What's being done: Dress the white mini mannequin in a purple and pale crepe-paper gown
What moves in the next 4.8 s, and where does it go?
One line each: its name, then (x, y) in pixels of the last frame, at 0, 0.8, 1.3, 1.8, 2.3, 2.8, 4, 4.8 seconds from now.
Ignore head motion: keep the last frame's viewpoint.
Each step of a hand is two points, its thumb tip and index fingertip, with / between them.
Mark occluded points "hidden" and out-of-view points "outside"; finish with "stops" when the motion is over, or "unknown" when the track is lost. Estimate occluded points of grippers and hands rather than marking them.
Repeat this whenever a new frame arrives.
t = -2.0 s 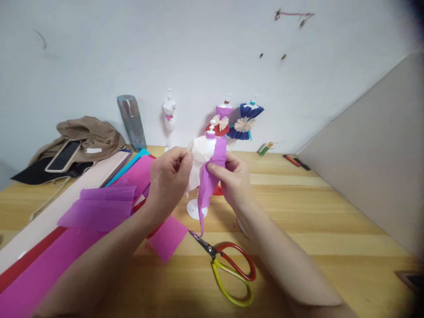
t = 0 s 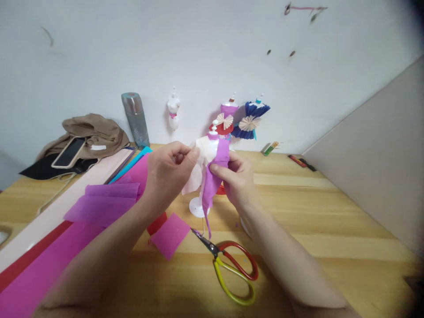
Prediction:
left hand: (195, 151)/(190, 164) (192, 155)/(189, 167) (195, 163)/(196, 165) (199, 169)/(199, 175) (202, 171)/(205, 175) (203, 168)/(202, 173) (203, 158)/(200, 158) (205, 155)/(196, 151)
right hand: (208, 166)/(208, 157) (207, 167)/(209, 158) (208, 166)/(208, 159) (209, 164)/(209, 159) (211, 163)/(210, 157) (209, 163)/(210, 158) (210, 158)/(215, 160) (214, 156)/(214, 154)

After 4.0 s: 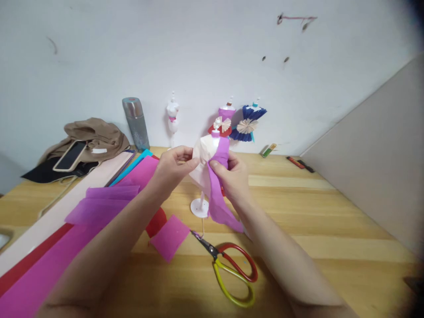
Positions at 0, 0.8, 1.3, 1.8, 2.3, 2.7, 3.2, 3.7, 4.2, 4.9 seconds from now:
left hand: (202, 161)/(198, 160) (204, 158)/(195, 154) (199, 150)/(204, 158) (186, 149)/(191, 152) (202, 154)/(199, 162) (196, 158)/(201, 161) (204, 164)/(201, 180) (201, 156)/(199, 170) (196, 164)/(201, 169) (213, 176)/(215, 163)

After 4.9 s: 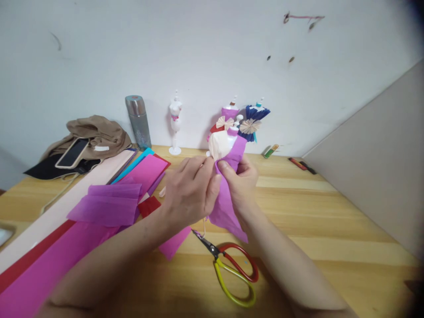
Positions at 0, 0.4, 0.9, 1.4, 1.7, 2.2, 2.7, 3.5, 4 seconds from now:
left hand: (217, 175)/(218, 163) (219, 173)/(213, 169) (208, 164)/(210, 168) (202, 154)/(199, 161) (204, 156)/(199, 164) (215, 160)/(204, 163) (204, 158)/(207, 168) (204, 160)/(206, 171) (203, 164)/(196, 165)
right hand: (216, 161)/(221, 159) (212, 162)/(215, 158) (210, 162)/(213, 156) (215, 161)/(217, 160) stops

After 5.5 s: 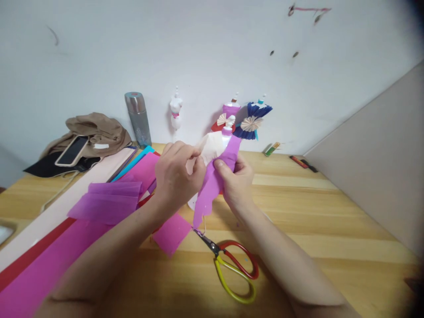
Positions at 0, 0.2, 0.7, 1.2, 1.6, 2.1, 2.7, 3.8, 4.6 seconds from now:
left hand: (196, 157)/(198, 162) (202, 157)/(198, 167) (204, 164)/(205, 172) (201, 157)/(200, 163) (198, 154)/(196, 166) (201, 164)/(199, 170) (207, 166)/(211, 173) (204, 163)/(202, 167) (201, 160)/(195, 165)

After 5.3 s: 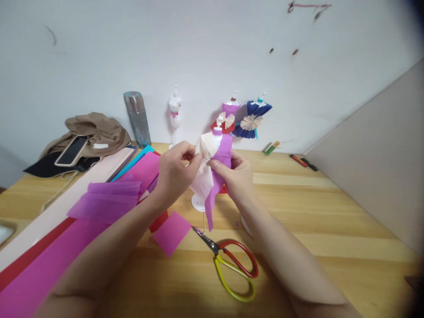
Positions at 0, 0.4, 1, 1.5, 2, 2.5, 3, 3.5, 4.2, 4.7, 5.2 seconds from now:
white mini mannequin in purple and pale crepe paper: (210, 163) (211, 163) (210, 164) (209, 165) (209, 166) (211, 164) (212, 163) (214, 163) (218, 161) (213, 163) (211, 166)
left hand: (196, 155)/(193, 162) (198, 159)/(197, 168) (196, 152)/(196, 143) (196, 152)/(198, 155) (193, 152)/(193, 161) (197, 160)/(194, 172) (198, 169)/(201, 168) (206, 173)/(204, 167) (213, 165)/(218, 173) (212, 163)/(201, 160) (214, 168)/(215, 150)
right hand: (208, 161)/(211, 155) (208, 161)/(211, 154) (207, 162)/(210, 155) (206, 164)/(209, 155) (205, 163)/(209, 155) (208, 161)/(212, 155) (207, 160)/(212, 155) (210, 162)/(213, 158) (216, 157)/(220, 155) (211, 161)/(213, 154) (209, 163)/(210, 152)

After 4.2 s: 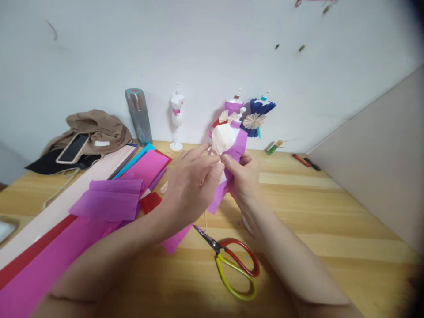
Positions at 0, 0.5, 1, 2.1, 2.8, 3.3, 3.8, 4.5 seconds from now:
white mini mannequin in purple and pale crepe paper: (222, 159) (217, 161) (214, 164) (210, 163) (213, 167) (214, 166) (212, 160) (143, 117)
small red crepe-paper scrap: (226, 189) (226, 189) (226, 189) (226, 189) (226, 189) (226, 189) (226, 189) (213, 182)
left hand: (217, 163)/(221, 172) (216, 161)/(204, 158) (217, 166)/(218, 148) (209, 159)/(212, 146) (210, 164)/(212, 155) (213, 163)/(217, 153) (216, 155)/(214, 150) (153, 124)/(145, 94)
right hand: (219, 155)/(223, 153) (214, 159)/(216, 152) (212, 161)/(213, 150) (223, 158)/(226, 152) (222, 156)/(225, 161) (222, 156)/(218, 136) (243, 142)/(252, 126) (225, 185)/(226, 187)

